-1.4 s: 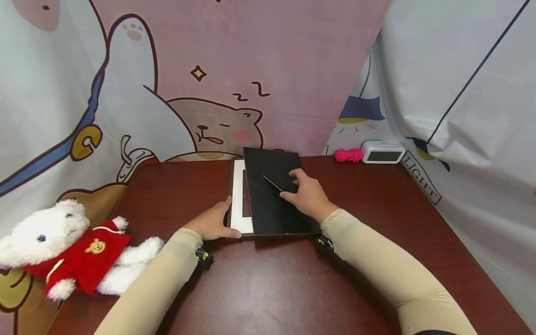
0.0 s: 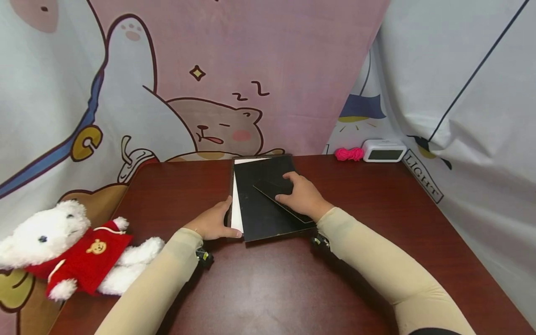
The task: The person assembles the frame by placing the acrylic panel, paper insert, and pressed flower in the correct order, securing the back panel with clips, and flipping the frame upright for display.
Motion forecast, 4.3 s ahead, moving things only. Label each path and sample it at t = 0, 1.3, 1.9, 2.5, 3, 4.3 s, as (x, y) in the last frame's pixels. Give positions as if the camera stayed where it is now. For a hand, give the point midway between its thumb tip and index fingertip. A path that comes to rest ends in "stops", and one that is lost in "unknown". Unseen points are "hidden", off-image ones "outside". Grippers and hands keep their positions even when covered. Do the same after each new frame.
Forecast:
right hand: (287, 186) (306, 187) (302, 188) (299, 190) (299, 194) (269, 216)

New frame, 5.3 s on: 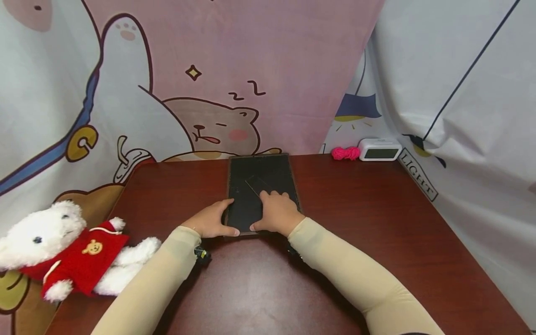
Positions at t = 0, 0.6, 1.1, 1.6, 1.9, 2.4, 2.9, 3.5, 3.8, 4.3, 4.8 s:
right hand: (261, 212) (262, 212) (261, 212) (261, 212) (261, 212) (261, 211) (280, 205) (302, 205) stops

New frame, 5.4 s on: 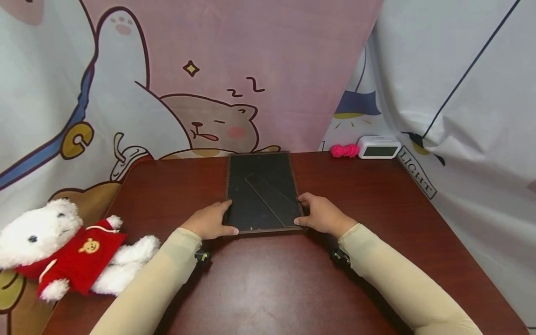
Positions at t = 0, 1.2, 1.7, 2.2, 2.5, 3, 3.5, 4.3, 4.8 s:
brown wooden picture frame: (262, 192) (262, 192) (262, 192) (262, 192) (262, 192) (262, 192) (263, 195) (265, 205) (264, 205)
black back panel with stand: (262, 191) (262, 191) (262, 191) (262, 191) (262, 191) (262, 191) (263, 194) (265, 204) (264, 204)
right hand: (303, 211) (301, 212) (301, 211) (300, 212) (299, 210) (300, 208) (302, 214) (300, 202) (301, 179)

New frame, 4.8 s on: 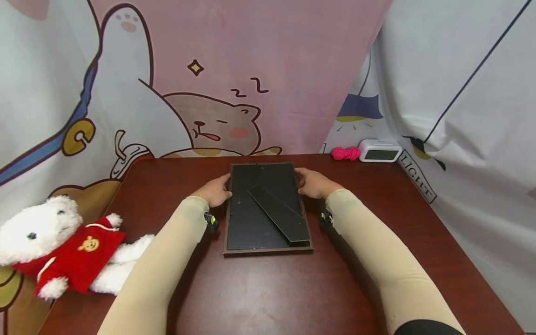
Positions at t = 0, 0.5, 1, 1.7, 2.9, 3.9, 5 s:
left hand: (235, 183) (237, 183) (237, 183) (238, 182) (239, 182) (243, 179) (264, 170)

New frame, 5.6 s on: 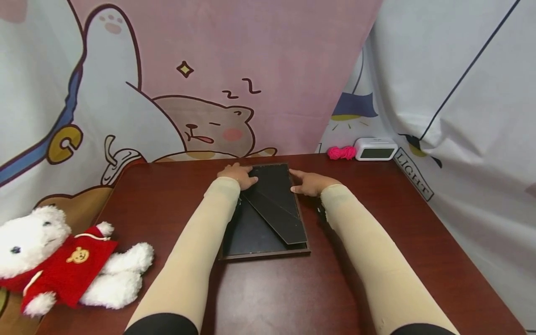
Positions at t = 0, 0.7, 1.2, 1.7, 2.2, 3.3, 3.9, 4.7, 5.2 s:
brown wooden picture frame: (262, 208) (262, 208) (262, 208) (262, 208) (261, 210) (263, 201) (262, 189) (252, 171) (249, 162)
black back panel with stand: (262, 207) (262, 207) (262, 207) (262, 207) (261, 209) (263, 200) (261, 188) (252, 171) (250, 164)
left hand: (260, 173) (259, 174) (254, 170) (240, 180) (235, 197) (230, 203) (226, 197) (219, 184) (220, 184)
right hand: (296, 180) (296, 180) (296, 181) (297, 182) (295, 194) (300, 203) (301, 196) (295, 178) (290, 176)

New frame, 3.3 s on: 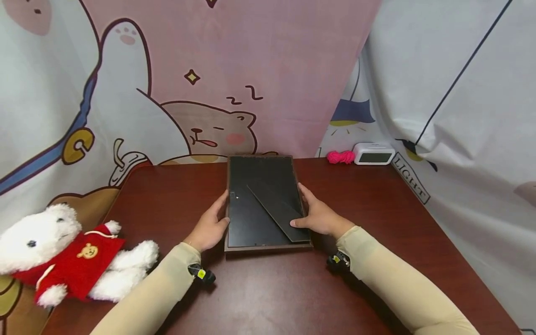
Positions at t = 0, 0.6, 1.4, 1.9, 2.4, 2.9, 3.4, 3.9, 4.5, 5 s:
brown wooden picture frame: (265, 202) (263, 190) (254, 173) (251, 164) (258, 164) (257, 163) (258, 159) (261, 163) (263, 164) (268, 165)
black back panel with stand: (265, 201) (263, 189) (254, 173) (252, 166) (260, 168) (259, 166) (264, 168) (280, 183) (290, 188) hidden
left hand: (233, 203) (229, 197) (223, 184) (223, 185) (230, 191) (235, 195) (244, 202) (253, 205) (262, 206) (270, 210)
right hand: (300, 204) (301, 197) (295, 180) (290, 177) (283, 186) (288, 188) (294, 188) (297, 190) (308, 168) (305, 172)

